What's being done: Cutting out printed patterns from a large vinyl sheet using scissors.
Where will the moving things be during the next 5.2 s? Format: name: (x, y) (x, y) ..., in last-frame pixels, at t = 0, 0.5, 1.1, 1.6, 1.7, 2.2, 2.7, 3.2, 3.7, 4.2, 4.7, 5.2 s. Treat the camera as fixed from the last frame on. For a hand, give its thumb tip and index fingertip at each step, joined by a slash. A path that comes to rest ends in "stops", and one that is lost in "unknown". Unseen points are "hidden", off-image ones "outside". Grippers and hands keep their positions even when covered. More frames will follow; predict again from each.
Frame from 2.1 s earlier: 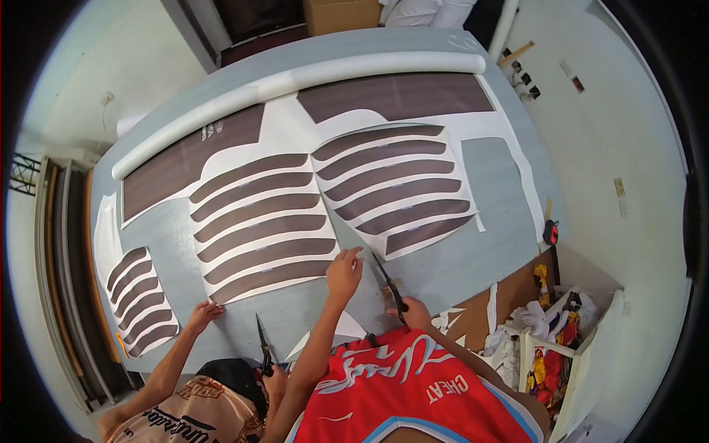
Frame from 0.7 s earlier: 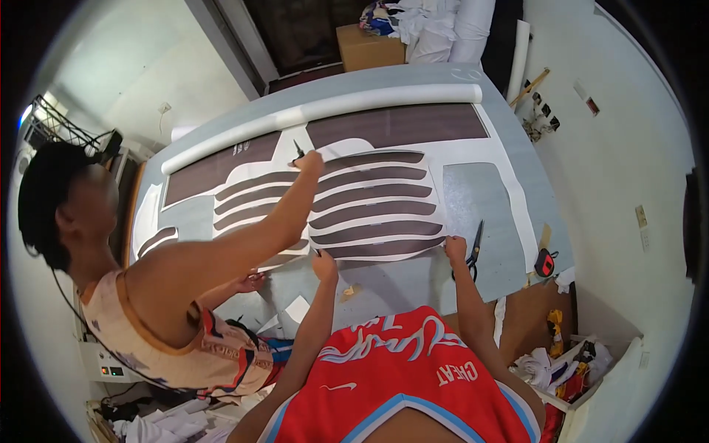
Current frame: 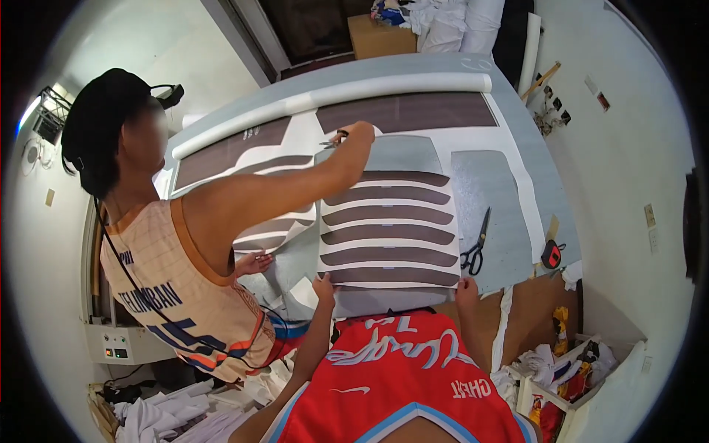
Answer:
vinyl piece with curved dark stripes: (388, 229) (395, 270) (474, 421) outside outside hidden hidden hidden hidden hidden hidden hidden
left hand: (328, 273)/(322, 270) (317, 315)/(314, 307) (337, 383)/(336, 383) outside outside outside outside outside outside outside outside outside
right hand: (460, 279)/(459, 279) (473, 301)/(470, 292) (536, 407)/(538, 405) outside outside unknown

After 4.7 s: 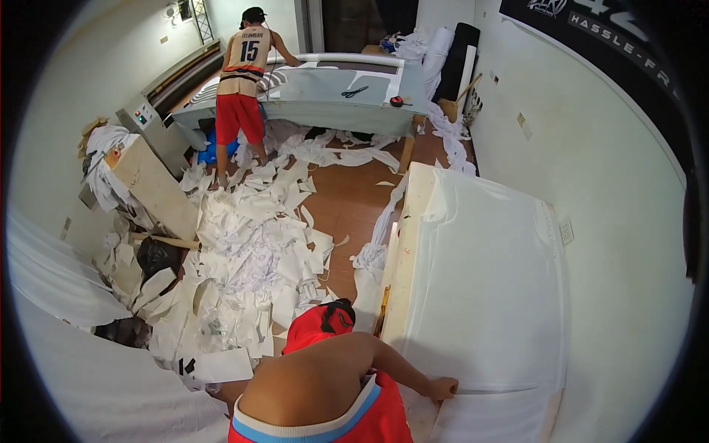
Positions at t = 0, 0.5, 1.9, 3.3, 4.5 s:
left hand: (453, 395)/(453, 393) (442, 386)/(451, 381) (458, 413)/(477, 401) (325, 271)/(326, 269) (313, 164)/(312, 165)
right hand: outside outside (480, 442)/outside (469, 351)/(481, 355) (332, 143)/(338, 147)

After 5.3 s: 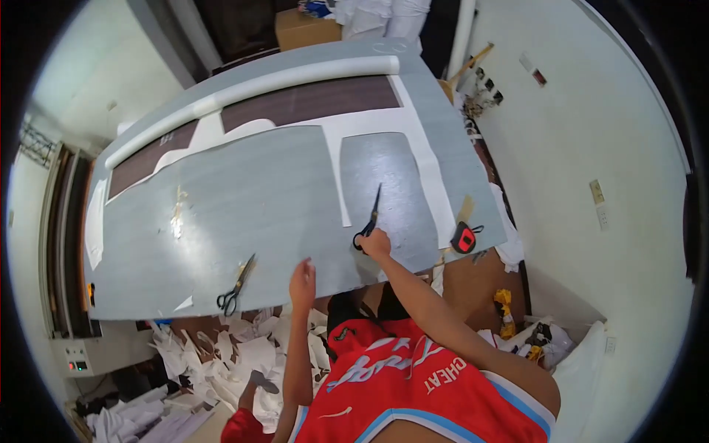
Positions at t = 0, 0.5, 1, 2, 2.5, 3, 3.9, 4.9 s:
black scissors: (371, 223) (473, 188) (449, 117) (437, 114) (426, 112) (412, 109) (384, 108) (349, 111)
left hand: (316, 266)/(312, 258) (413, 154)/(403, 141) (434, 161)/(423, 148) (436, 160)/(426, 148) (437, 161)/(426, 149) stops
right hand: (365, 236)/(376, 240) (480, 209)/(478, 213) (465, 124)/(469, 123) (453, 119)/(456, 115) (440, 118)/(445, 114) (422, 115)/(429, 110) (387, 119)/(397, 113) (351, 123)/(362, 117)

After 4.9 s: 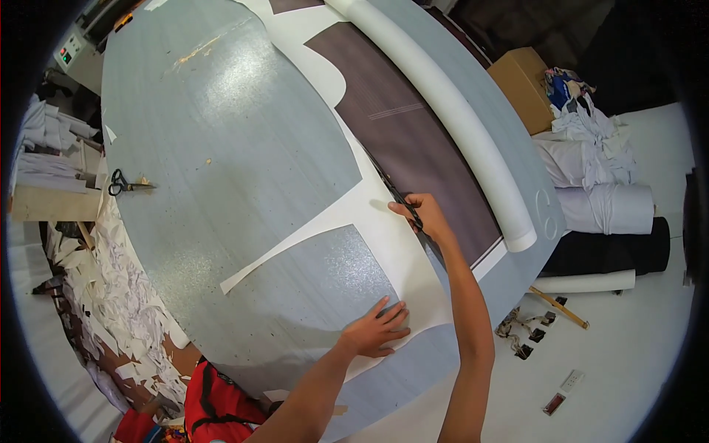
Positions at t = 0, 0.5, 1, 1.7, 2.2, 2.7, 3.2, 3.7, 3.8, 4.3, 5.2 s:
black scissors: (401, 199) (385, 177) (370, 161) (377, 271) (343, 195) (323, 166) (315, 150) (328, 146) (331, 146) (349, 140) (358, 144)
large white vinyl sheet with dark panels: (385, 227) (383, 222) (379, 218) (381, 225) (359, 213) stops
left hand: (394, 351)/(407, 330) (395, 352)/(407, 330) (396, 351)/(407, 330) (392, 343)/(395, 323) (325, 133)/(333, 113) (326, 127)/(334, 110) (323, 125)/(334, 102) (322, 126)/(334, 108) (322, 125)/(334, 108) stops
right hand: (389, 206)/(409, 217) (374, 181)/(395, 193) (357, 164)/(377, 175) (376, 305)/(383, 313) (329, 213)/(332, 232) (306, 177)/(307, 194) (300, 155)/(300, 178) (312, 156)/(314, 178) (315, 157)/(318, 177) (338, 153)/(345, 171) (351, 166)/(356, 185)

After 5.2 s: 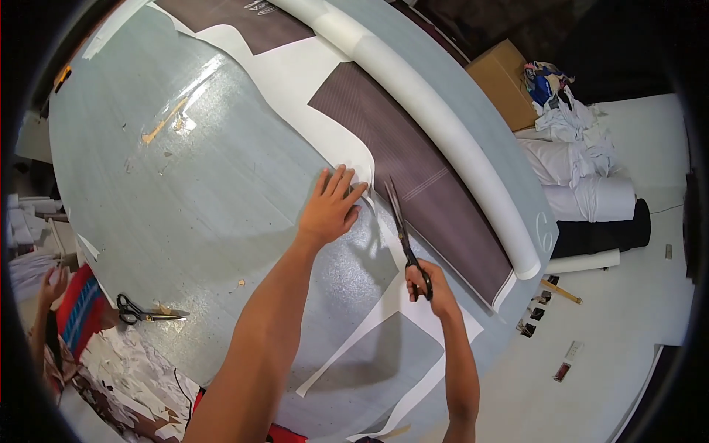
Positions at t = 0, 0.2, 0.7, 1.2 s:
black scissors: (404, 239) (412, 222) (391, 218) (392, 211)
right hand: (405, 269)/(408, 281) (412, 250)/(423, 261) (389, 241)/(400, 255) (391, 233)/(410, 248)

